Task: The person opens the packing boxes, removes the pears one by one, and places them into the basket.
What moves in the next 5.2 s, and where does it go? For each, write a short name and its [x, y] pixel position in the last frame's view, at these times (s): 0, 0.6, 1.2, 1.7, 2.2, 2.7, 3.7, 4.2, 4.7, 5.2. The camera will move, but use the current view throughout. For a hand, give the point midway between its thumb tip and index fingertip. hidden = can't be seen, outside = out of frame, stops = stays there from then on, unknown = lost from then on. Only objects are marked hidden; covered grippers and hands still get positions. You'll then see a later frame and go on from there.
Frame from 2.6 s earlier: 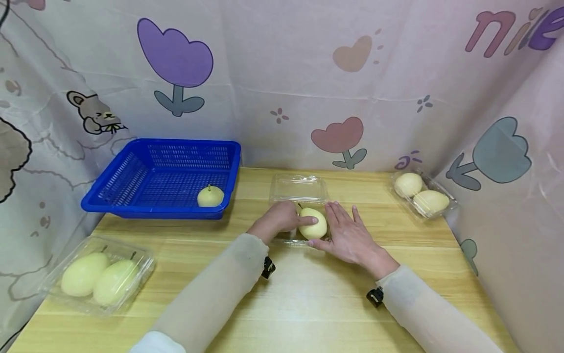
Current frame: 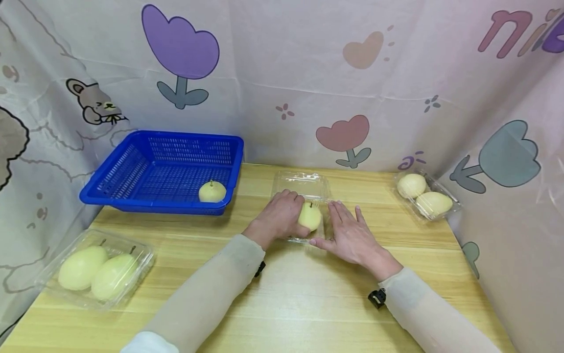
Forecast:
pale yellow pear: [309, 217] [300, 204] [256, 169] [220, 151] [214, 153] [219, 163] [221, 171] stops
left hand: [300, 220] [290, 207] [246, 173] [209, 153] [202, 157] [208, 169] [210, 179] stops

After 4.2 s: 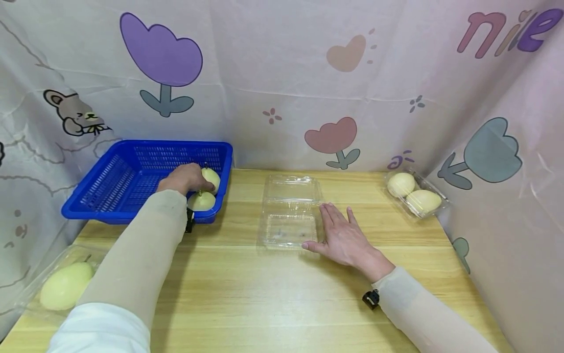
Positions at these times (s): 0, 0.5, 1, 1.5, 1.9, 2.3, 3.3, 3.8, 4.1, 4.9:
open clear plastic box: [291, 212] [291, 212] [291, 212] [291, 212] [291, 212] [291, 212] [309, 226] [327, 242] [335, 249] [353, 256]
left hand: [199, 187] [198, 187] [197, 185] [198, 168] [211, 164] [251, 197] [279, 240] [282, 238] [282, 232] [300, 238]

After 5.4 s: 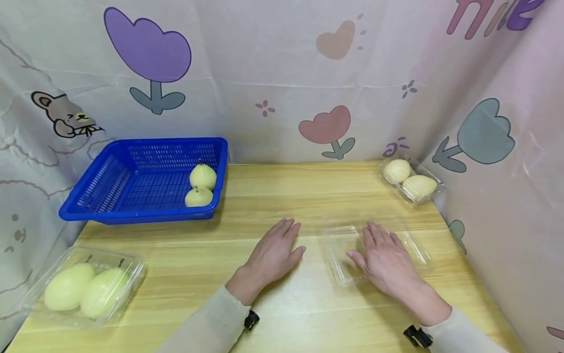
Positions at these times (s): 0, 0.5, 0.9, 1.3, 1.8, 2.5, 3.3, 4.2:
open clear plastic box: [375, 249] [404, 253] [413, 255] [410, 257] stops
clear plastic box with two pears: [410, 180] [410, 180] [410, 180] [410, 180] [410, 180] [406, 177] [394, 177] [330, 186]
left hand: [296, 238] [295, 249] [296, 253] [295, 255] [296, 258] [295, 261] [293, 259] [281, 255]
right hand: [355, 241] [382, 244] [398, 248] [390, 237] [390, 211] [394, 169] [376, 177] [316, 199]

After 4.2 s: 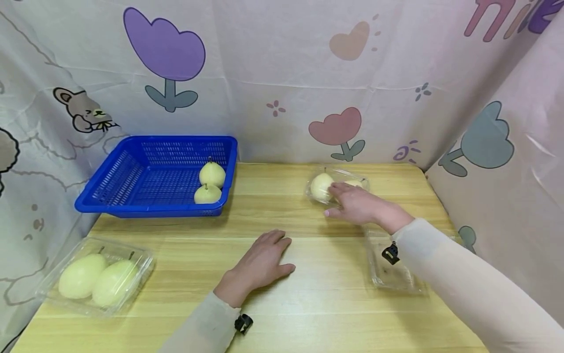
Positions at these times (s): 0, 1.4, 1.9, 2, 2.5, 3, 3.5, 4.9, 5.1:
clear plastic box with two pears: [338, 188] [286, 236] [290, 227] [291, 223] [293, 216] [293, 213] [293, 212] stops
left hand: [286, 255] [262, 243] [267, 233] [268, 229] [269, 223] [269, 219] [270, 219] [262, 228] [274, 234]
right hand: [323, 200] [280, 259] [297, 237] [297, 234] [300, 226] stops

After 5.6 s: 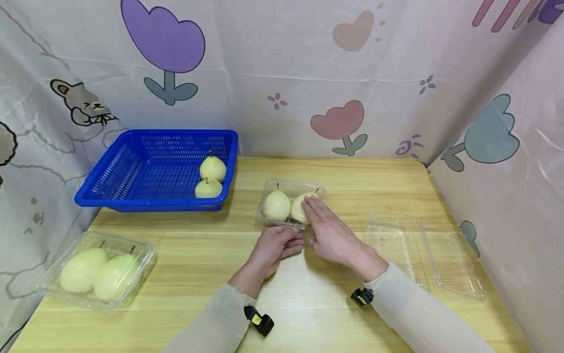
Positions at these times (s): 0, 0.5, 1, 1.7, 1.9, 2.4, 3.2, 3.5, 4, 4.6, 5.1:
right hand: [304, 220] [305, 219] [319, 189] [322, 202] [322, 205] [321, 207] [320, 207] [320, 207] [317, 199] [318, 210] [319, 210]

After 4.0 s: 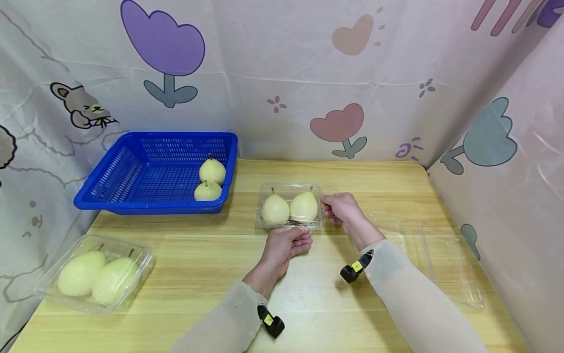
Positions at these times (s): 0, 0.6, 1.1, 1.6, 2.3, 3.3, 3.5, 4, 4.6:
right hand: [316, 202] [317, 213] [319, 213] [318, 210] [318, 211] [317, 210] [318, 210] [317, 196] [324, 180]

